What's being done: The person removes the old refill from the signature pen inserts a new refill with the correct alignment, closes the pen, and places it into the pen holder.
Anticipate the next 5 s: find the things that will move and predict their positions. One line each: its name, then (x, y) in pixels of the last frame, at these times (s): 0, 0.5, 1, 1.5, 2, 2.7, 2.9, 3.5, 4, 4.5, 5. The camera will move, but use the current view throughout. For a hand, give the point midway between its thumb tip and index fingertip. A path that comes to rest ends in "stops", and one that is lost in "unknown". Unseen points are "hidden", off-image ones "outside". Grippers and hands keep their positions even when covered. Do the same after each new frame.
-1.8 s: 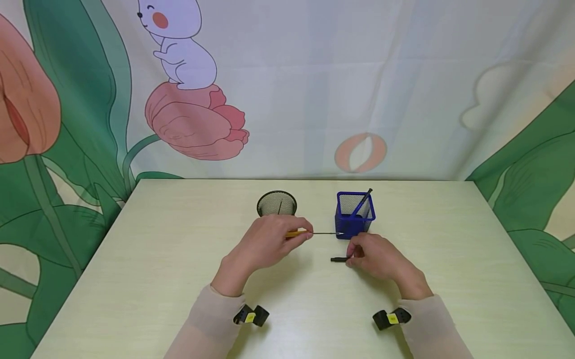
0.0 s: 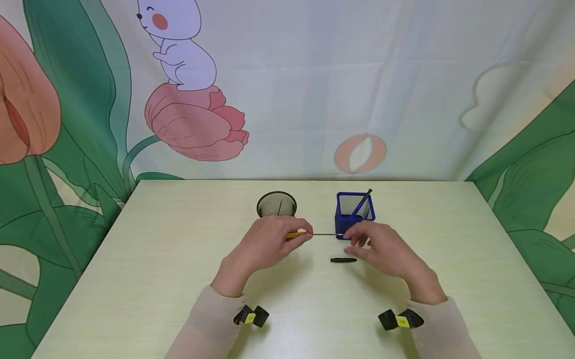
yellow pen barrel: (293, 235) (292, 236) (294, 236) (295, 237) (294, 236) (294, 235) (293, 234) (288, 231) (277, 226) stops
thin pen refill: (324, 234) (324, 235) (325, 235) (326, 237) (326, 236) (330, 235) (331, 234) (333, 232) (335, 229) (338, 225) (342, 231)
left hand: (302, 231) (302, 231) (303, 231) (304, 233) (304, 232) (303, 231) (303, 231) (298, 228) (288, 223) stops
right hand: (333, 238) (330, 234) (329, 232) (330, 234) (331, 234) (335, 232) (336, 231) (339, 229) (341, 228) (344, 225) (346, 230)

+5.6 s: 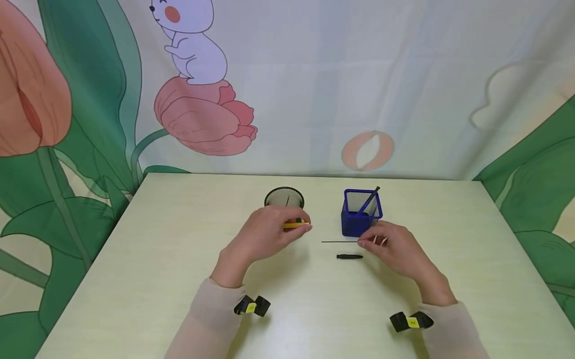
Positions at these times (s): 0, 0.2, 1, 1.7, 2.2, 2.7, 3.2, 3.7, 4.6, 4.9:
thin pen refill: (342, 241) (343, 247) (342, 261) stops
right hand: (346, 237) (347, 242) (347, 252) (345, 253) (344, 252) (341, 251) (334, 237) (320, 214) (294, 197) (286, 195)

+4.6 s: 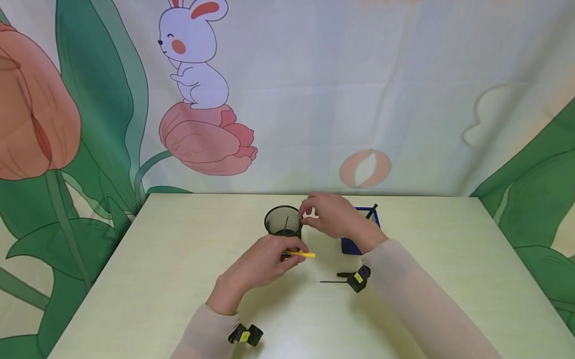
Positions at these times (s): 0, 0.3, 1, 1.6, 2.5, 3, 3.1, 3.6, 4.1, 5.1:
thin pen refill: (286, 224) (286, 224) (286, 224) (286, 225) (287, 226) (309, 222) (312, 225) (328, 228) (339, 238) (334, 246)
right hand: (293, 216) (286, 213) (282, 216) (287, 216) (294, 215) (313, 218) (316, 220) (333, 227) (343, 237) (339, 241)

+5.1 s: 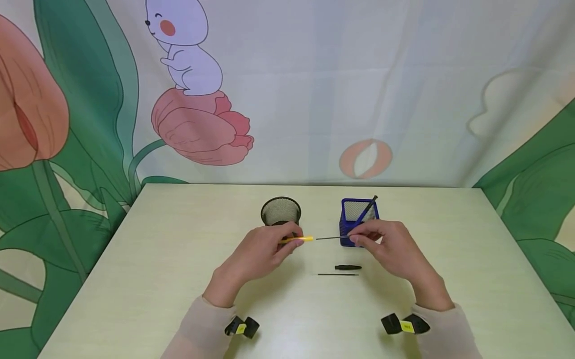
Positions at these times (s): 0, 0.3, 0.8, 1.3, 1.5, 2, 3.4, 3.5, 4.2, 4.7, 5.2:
thin pen refill: (332, 238) (327, 238) (323, 240) (322, 240) (322, 240) (322, 241) (318, 248) stops
left hand: (294, 235) (294, 236) (296, 236) (296, 237) (296, 236) (296, 236) (302, 243) stops
right hand: (338, 233) (330, 234) (325, 236) (324, 236) (324, 236) (324, 237) (318, 243) (318, 243) (316, 245) (319, 243) (331, 244)

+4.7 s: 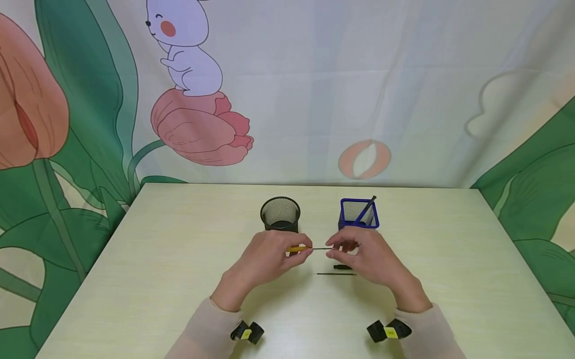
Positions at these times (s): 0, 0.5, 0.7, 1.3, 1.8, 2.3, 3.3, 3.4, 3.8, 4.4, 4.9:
black pen tip section: (346, 267) (346, 267) (346, 267) (346, 267) (346, 266) (346, 267) (347, 256) (348, 255) (347, 254) (345, 252) (342, 252)
right hand: (317, 243) (329, 244) (332, 247) (339, 252) (338, 257) (338, 258) (340, 251) (340, 250) (340, 247) (339, 247) (335, 246)

